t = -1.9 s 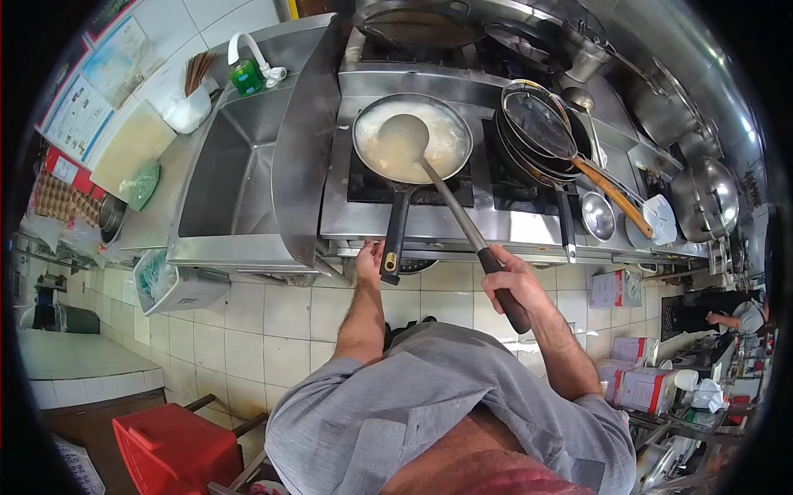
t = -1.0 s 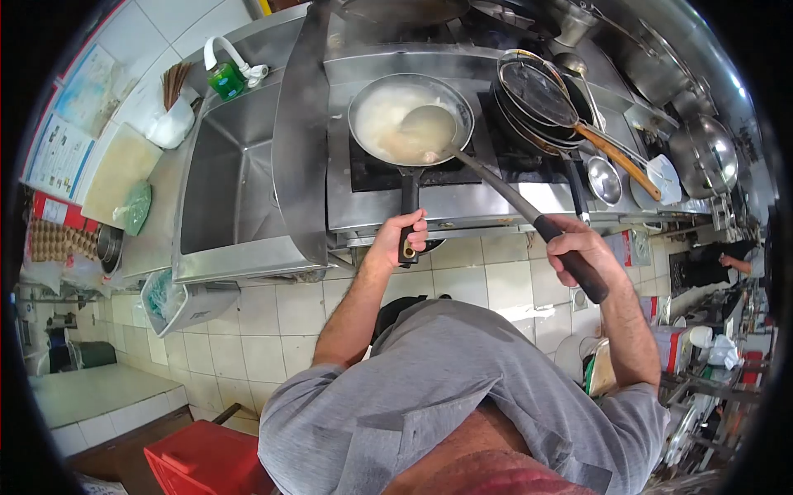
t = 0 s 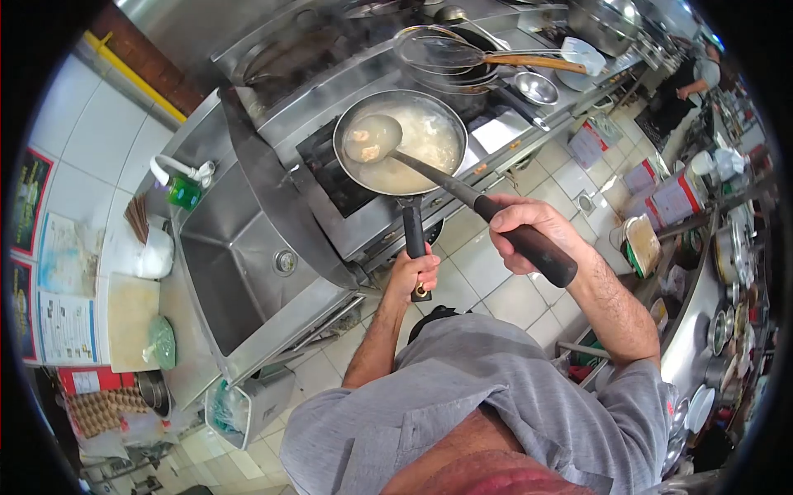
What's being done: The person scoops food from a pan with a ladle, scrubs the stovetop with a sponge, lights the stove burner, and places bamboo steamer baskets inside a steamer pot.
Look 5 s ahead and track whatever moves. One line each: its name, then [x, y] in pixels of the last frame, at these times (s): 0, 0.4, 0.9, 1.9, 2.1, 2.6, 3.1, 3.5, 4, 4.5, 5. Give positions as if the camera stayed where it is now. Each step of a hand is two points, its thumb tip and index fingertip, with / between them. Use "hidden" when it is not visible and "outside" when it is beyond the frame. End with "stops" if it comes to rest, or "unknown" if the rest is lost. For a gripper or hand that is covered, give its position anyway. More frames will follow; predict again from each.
frying pan with black handle: [400, 145] [520, 204] [656, 303] [730, 356] [728, 364] [725, 365] [727, 353] stops
long steel ladle with dark handle: [452, 186] [609, 302] [680, 417] [734, 404] [733, 416] [720, 426] [705, 421] [706, 402] [704, 395] [721, 377] [728, 395]
left hand: [436, 260]/[427, 253] [495, 328]/[495, 317] [583, 375]/[588, 366] [683, 360]/[685, 356] [683, 367]/[685, 362] [686, 367]/[687, 363] [689, 349]/[690, 345] [690, 345]/[690, 342] [690, 347]/[691, 344] stops
right hand: [501, 221]/[494, 219] [632, 355]/[623, 340] [669, 452]/[665, 435] [728, 431]/[726, 424] unknown

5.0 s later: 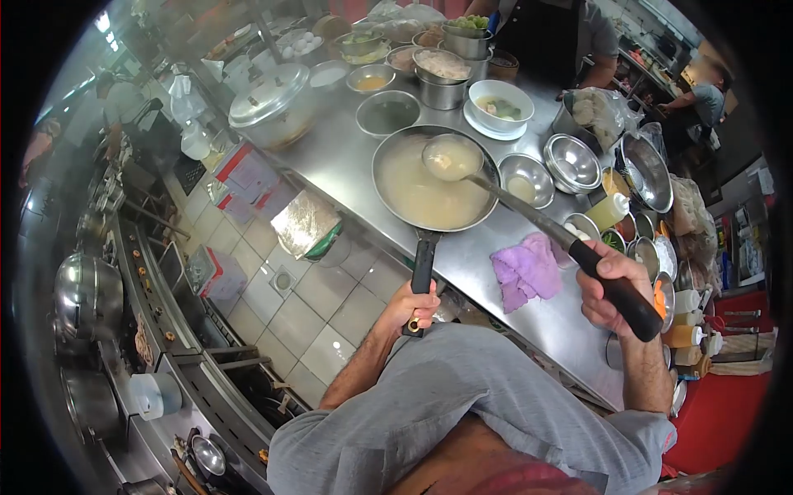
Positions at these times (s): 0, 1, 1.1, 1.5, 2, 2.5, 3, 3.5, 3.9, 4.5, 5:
long steel ladle with dark handle: [535, 218] [547, 154] [551, 156] [533, 205] [548, 221] [507, 243] [527, 204] [561, 135] [555, 154] [538, 197] [541, 237]
right hand: [605, 263]/[583, 247] [566, 217]/[570, 182] [578, 240]/[580, 201] [592, 288]/[582, 242] [623, 279]/[605, 246] [593, 305]/[565, 275] [610, 254]/[580, 234] [597, 166]/[590, 159] [573, 213]/[575, 180] [586, 272]/[582, 236] [605, 297]/[587, 276]

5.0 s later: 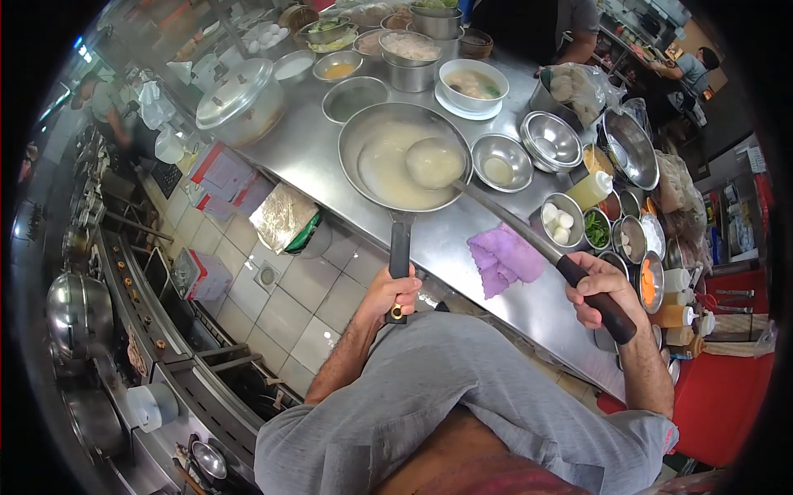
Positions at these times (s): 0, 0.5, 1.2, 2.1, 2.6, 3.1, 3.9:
long steel ladle with dark handle: [514, 224] [521, 202] [532, 111] [513, 178] [517, 231] [530, 193] [547, 107]
right hand: [586, 288]/[566, 265] [602, 256]/[576, 237] [564, 141]/[565, 134] [577, 255]/[565, 212] [595, 287]/[572, 265] [603, 228]/[576, 220] [573, 131]/[571, 129]

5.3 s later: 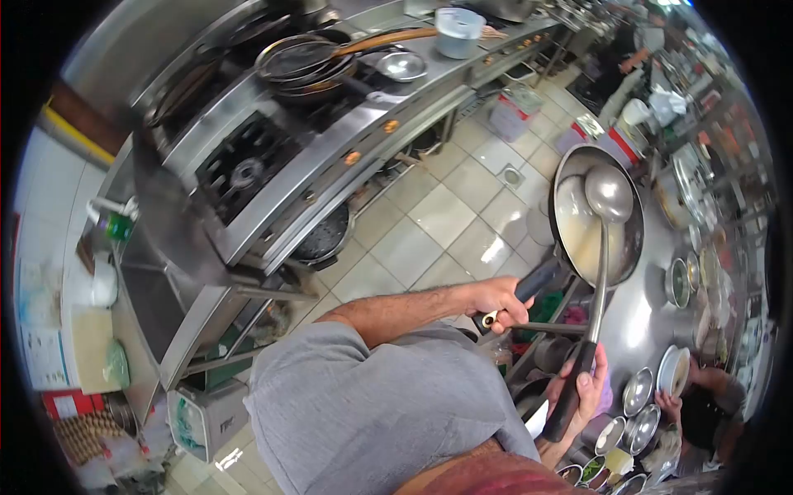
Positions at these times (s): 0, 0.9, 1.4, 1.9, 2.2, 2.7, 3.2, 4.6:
frying pan with black handle: [595, 220] [252, 177] [231, 166] stops
long steel ladle with dark handle: [601, 291] [264, 217] [259, 185] [257, 173] stops
dark scouring sponge with mesh: hidden [463, 21] [463, 21] [463, 21] [463, 21] [463, 21] [477, 23] [480, 13]
left hand: [525, 320]/[524, 306] [273, 283]/[274, 275] [274, 215]/[273, 213] [303, 224]/[310, 223] [486, 142]/[479, 135] [486, 30]/[482, 28] [505, 30]/[503, 29] [481, 8]/[473, 4]
right hand: [586, 375]/[600, 342] [372, 274]/[378, 251] [490, 239]/[490, 237] [558, 163]/[554, 164] [553, 136]/[549, 138] [571, 103]/[568, 101] [489, 24]/[481, 22] [493, 2]/outside

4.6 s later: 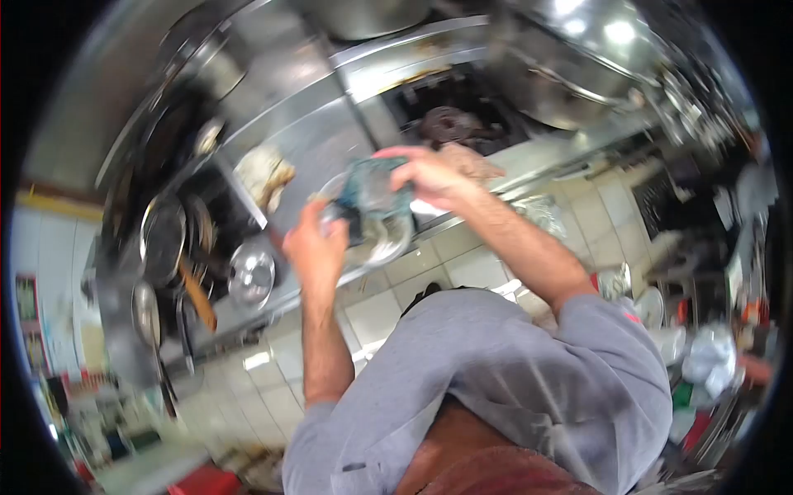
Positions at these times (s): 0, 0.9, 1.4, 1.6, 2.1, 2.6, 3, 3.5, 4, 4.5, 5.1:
dark scouring sponge with mesh: [362, 204] [606, 173] [638, 95] [617, 51] [590, 21] [565, 43] [603, 48] [627, 62] [634, 65] [630, 53] [601, 33]
small stained steel pot with utensil: hidden [609, 23] [609, 23] [609, 23] [609, 23] [609, 23] [609, 23] [613, 22] [619, 27] [629, 24] [630, 25]
left hand: [336, 222]/[323, 206] [524, 235]/[514, 231] [486, 266]/[486, 270] [523, 224]/[519, 227] [603, 205]/[599, 211] [601, 191]/[595, 196] [646, 129]/[643, 131] [628, 28]/[628, 26] [627, 32]/[627, 31] [627, 23]/[632, 19] [627, 100]/[624, 95]
right hand: [392, 184]/[375, 162] [621, 164]/[610, 161] [644, 93]/[638, 88] [622, 52]/[620, 45] [597, 30]/[593, 21] [578, 46]/[572, 44] [611, 49]/[604, 46] [635, 65]/[631, 57] [642, 70]/[636, 59] [636, 57]/[633, 48] [608, 35]/[604, 28]

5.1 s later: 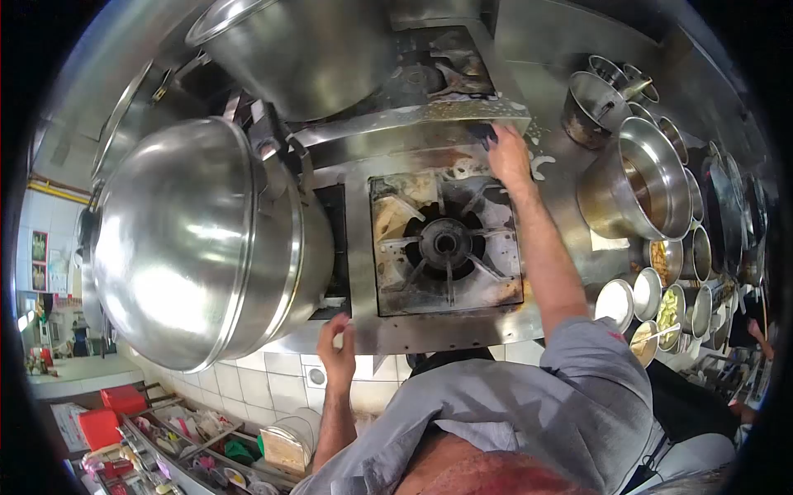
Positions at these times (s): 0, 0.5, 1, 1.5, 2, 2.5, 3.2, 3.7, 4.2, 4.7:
dark scouring sponge with mesh: [487, 135] [457, 113] [492, 151] [526, 275] [527, 225] [411, 281] [123, 358] [143, 333] [116, 334] [263, 370]
left hand: [352, 326]/[348, 317] [351, 367]/[339, 354] [354, 384]/[345, 374] [346, 401]/[342, 394] [348, 414]/[345, 410] [349, 426]/[345, 424] [291, 426]/[292, 424] [283, 434]/[288, 436] [271, 426]/[271, 424] [291, 426]/[291, 424]
right hand: [488, 144]/[487, 126] [449, 125]/[442, 115] [490, 158]/[488, 155] [528, 273]/[535, 266] [526, 220]/[530, 212] [409, 289]/[408, 264] [126, 356]/[120, 352] [147, 341]/[148, 335] [118, 336]/[112, 327] [264, 375]/[260, 361]

